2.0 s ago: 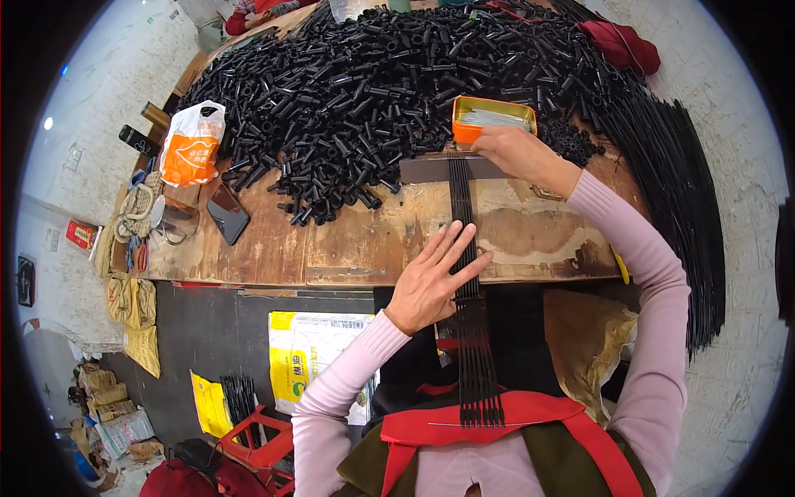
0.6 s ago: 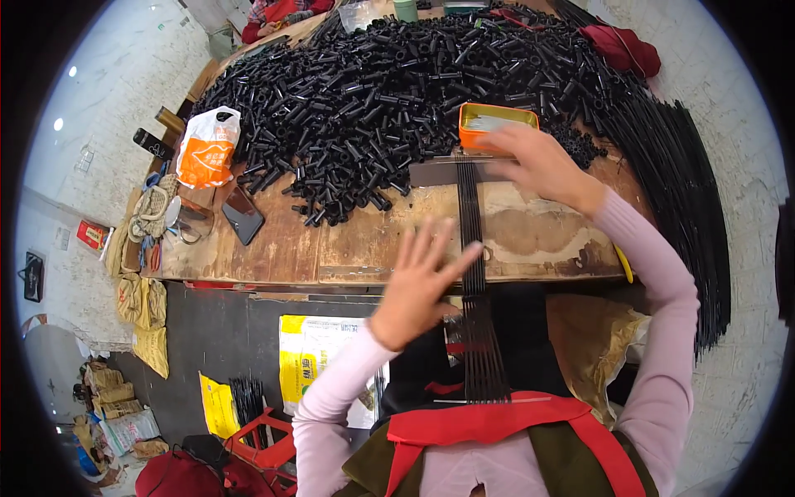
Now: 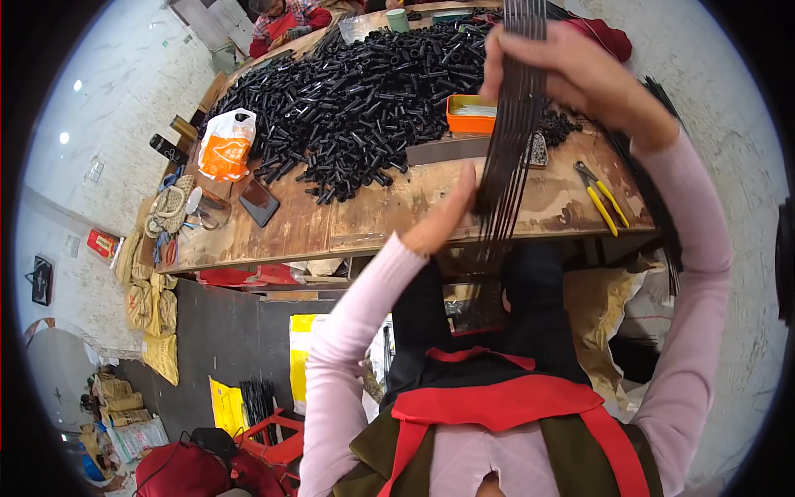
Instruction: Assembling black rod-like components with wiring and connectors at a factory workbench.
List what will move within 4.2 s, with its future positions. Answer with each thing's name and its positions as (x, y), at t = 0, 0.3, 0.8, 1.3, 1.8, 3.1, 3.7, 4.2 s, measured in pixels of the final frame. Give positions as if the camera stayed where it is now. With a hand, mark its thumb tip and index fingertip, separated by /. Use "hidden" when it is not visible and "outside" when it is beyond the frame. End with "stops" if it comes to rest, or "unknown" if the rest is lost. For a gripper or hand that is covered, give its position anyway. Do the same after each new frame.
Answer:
bundle of wired black umbrella ribs: (503, 168) (505, 207) (559, 205) (484, 265) (486, 249) (486, 256) (485, 255) (531, 322)
slim black plastic runner tube: hidden hidden hidden hidden hidden hidden (389, 179) (548, 247)
left hand: (474, 175)/(502, 200) (509, 246)/(512, 260) (480, 193)/(481, 163) (485, 334)/(487, 313) (453, 271)/(458, 259) (370, 89)/(375, 77) (396, 186)/(386, 182) (560, 274)/(560, 266)
right hand: (497, 61)/(479, 70) (503, 10)/(485, 29) (493, 47)/(491, 80) (484, 268)/(476, 290) (479, 254)/(474, 250) (479, 259)/(473, 255) (478, 253)/(472, 251) (471, 293)/(466, 284)

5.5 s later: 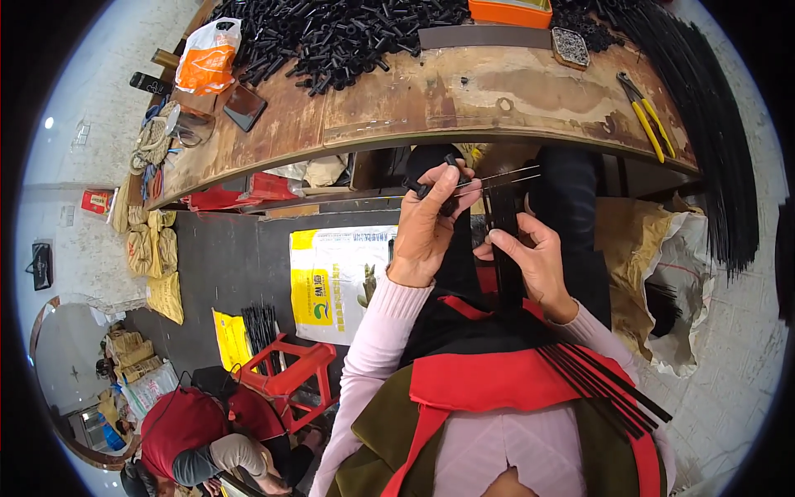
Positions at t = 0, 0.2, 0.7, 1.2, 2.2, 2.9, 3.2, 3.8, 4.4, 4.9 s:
slim black plastic runner tube: (455, 168) (460, 168) (460, 167) (465, 170) (470, 184) stops
black plastic runner sleeve: (420, 189) (423, 189) (423, 187) (424, 186) (418, 209) (428, 200) (431, 204) (437, 207) (464, 153) (464, 136)
left hand: (447, 173)/(456, 167) (453, 173)/(463, 167) (459, 175)/(456, 154) (461, 177)/(464, 169) (461, 195)/(465, 172) (463, 196)/(466, 171) (459, 192)/(478, 180) (462, 192)/(481, 182) (469, 161)/(472, 149) (470, 151)/(461, 142)
right hand: (494, 231)/(489, 230) (492, 234)/(486, 230) (491, 232)/(486, 227) (493, 230)/(487, 225) (486, 233)/(483, 228) (493, 218)/(482, 211) (491, 222)/(483, 218) (493, 219)/(480, 210) (491, 225)/(476, 198) (492, 223)/(477, 195)

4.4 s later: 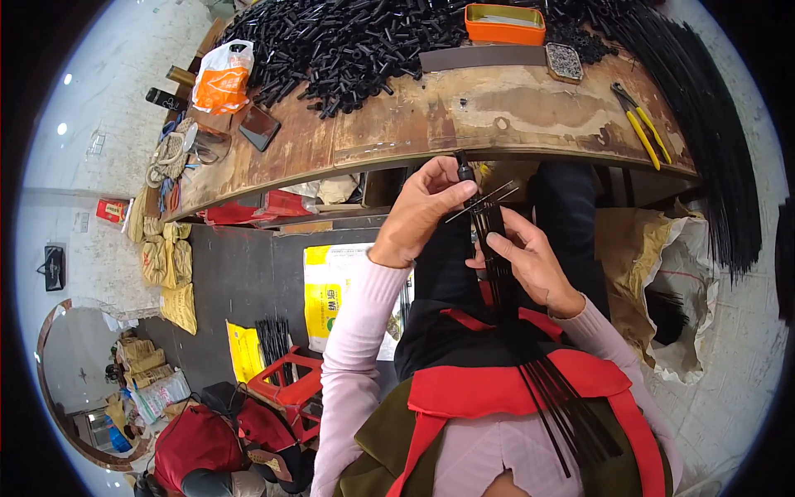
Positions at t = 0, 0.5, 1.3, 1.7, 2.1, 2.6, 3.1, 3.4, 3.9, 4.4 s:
bundle of wired black umbrella ribs: (507, 304) (506, 303) (507, 303) (503, 298) (507, 298) (481, 253) (459, 236) (460, 234) (465, 246) (455, 216)
slim black plastic runner tube: (476, 205) (477, 200) (478, 201) (474, 203) (477, 204) (467, 203) (452, 186) (451, 185) (453, 196) (458, 173)
black plastic runner sleeve: (466, 171) (465, 155) (464, 164) (460, 168) (463, 168) (451, 157) (438, 145) (435, 146) (432, 154) (445, 126)
left hand: (470, 178)/(473, 167) (470, 169)/(463, 160) (467, 182)/(460, 167) (467, 208)/(455, 201) (466, 203)/(448, 174) (458, 209)/(453, 185) (450, 189)/(451, 164) (447, 188)/(448, 162) (450, 192)/(456, 172) (471, 185)/(459, 166)
right hand: (491, 238)/(479, 213) (493, 236)/(479, 210) (494, 230)/(479, 207) (491, 229)/(476, 211) (491, 230)/(476, 219) (482, 221)/(469, 204) (470, 213)/(461, 199) (470, 207)/(461, 197) (474, 213)/(465, 207) (469, 202)/(468, 189)

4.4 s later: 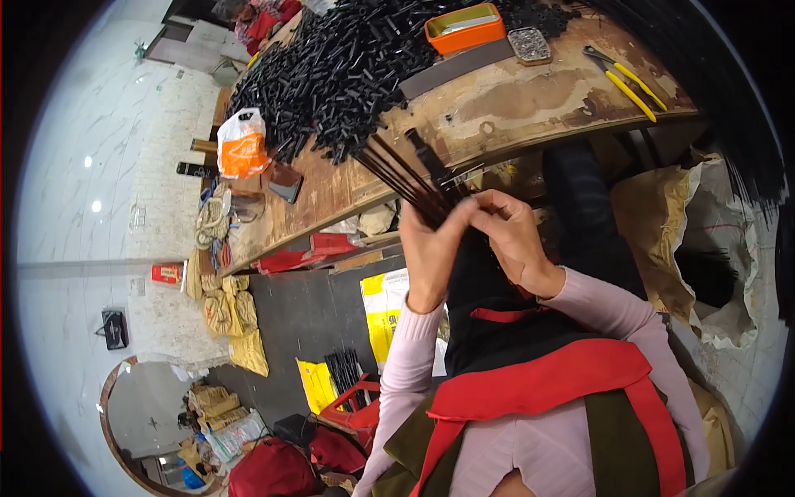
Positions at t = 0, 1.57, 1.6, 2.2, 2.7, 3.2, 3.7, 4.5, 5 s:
bundle of wired black umbrella ribs: (457, 230) (455, 236) (456, 237) (432, 230) (460, 238) (489, 241) (486, 251) (485, 242) (484, 249)
yellow-handled pliers: (624, 80) (624, 80) (624, 80) (624, 80) (606, 67) (556, 223) (550, 225) (551, 215) (555, 246)
slim black plastic runner tube: (450, 190) (446, 199) (448, 198) hidden hidden (485, 210) (489, 221) (486, 210) (486, 218)
black plastic runner sleeve: (425, 152) (422, 163) (424, 161) (421, 201) (446, 203) (466, 178) (474, 188) (472, 177) (472, 184)
left hand: (462, 198)/(450, 184) (465, 205)/(466, 188) (466, 204)/(468, 186) (463, 221)/(475, 216) (489, 238)/(483, 211) (507, 220)/(513, 189) (514, 236)/(521, 196) (505, 223)/(516, 189) (505, 231)/(507, 224)
right hand: (467, 214)/(464, 202) (475, 218)/(473, 212) (474, 217)/(471, 213) (473, 235)/(460, 230) (608, 85)/(621, 75) (573, 227)/(536, 192) (568, 249)/(544, 223) (561, 231)/(577, 213) (556, 226)/(576, 273)

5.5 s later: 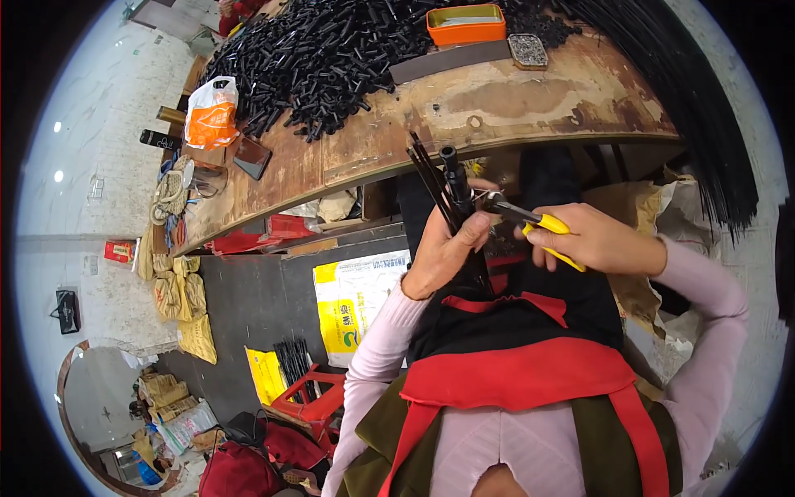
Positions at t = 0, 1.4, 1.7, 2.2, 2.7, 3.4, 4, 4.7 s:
bundle of wired black umbrella ribs: (462, 234) (461, 230) (466, 225) (455, 218) (457, 224) (458, 227) (467, 221) (450, 196)
yellow-handled pliers: (532, 222) (527, 190) (538, 195) (520, 193) (520, 211) (522, 217) (528, 215) (522, 45)
slim black plastic runner tube: (463, 204) (463, 203) (469, 198) (460, 191) (462, 194) (463, 195) (472, 192) (447, 168)
black plastic runner sleeve: (452, 168) (452, 166) (459, 160) (452, 151) (457, 154) (458, 156) (468, 156) (435, 139)
left hand: (486, 211)/(485, 210) (482, 212)/(481, 206) (488, 208)/(483, 201) (485, 201)/(479, 174) (484, 201)/(496, 178) (486, 206)/(499, 193) (491, 204)/(489, 188) (466, 169)/(471, 160)
right hand: (534, 246)/(533, 251) (560, 197)/(518, 161) (559, 196)/(528, 157) (552, 206)/(534, 167) (556, 236)/(535, 200) (549, 238)/(539, 207) (532, 235)/(541, 242) (537, 53)/(538, 49)

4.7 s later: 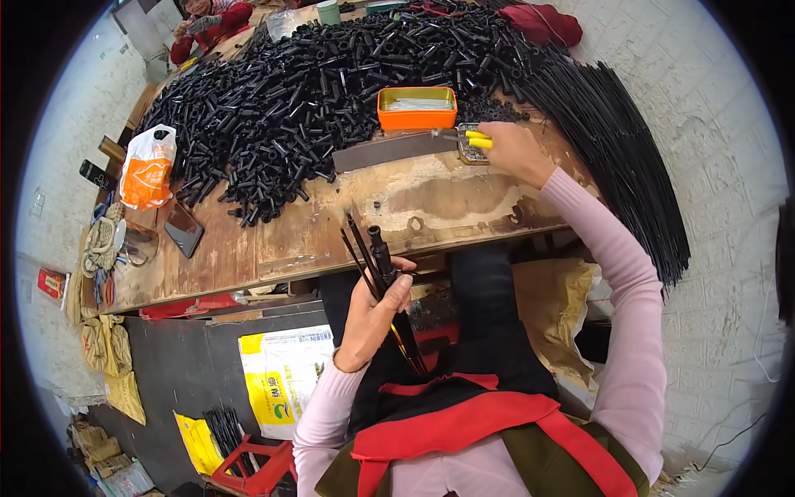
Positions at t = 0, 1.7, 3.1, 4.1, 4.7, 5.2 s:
bundle of wired black umbrella ribs: (391, 304) (411, 346) (401, 348) (321, 334) (490, 332) (446, 330)
yellow-handled pliers: (472, 138) (479, 312) (477, 355) (504, 212) stops
slim black plastic runner tube: (389, 276) (424, 330) (411, 332) hidden hidden hidden
black plastic runner sleeve: (378, 245) (422, 294) (405, 297) hidden hidden hidden
left hand: (408, 279)/(412, 267) (411, 333)/(447, 293) (386, 321)/(429, 318) (180, 328)/(204, 297) (406, 306)/(437, 323) (444, 322)/(442, 305)
right hand: (484, 143)/(485, 138) (448, 319)/(431, 303) (477, 360)/(495, 364) (465, 359)/(456, 350) (545, 362)/(569, 340) (454, 322)/(456, 308)

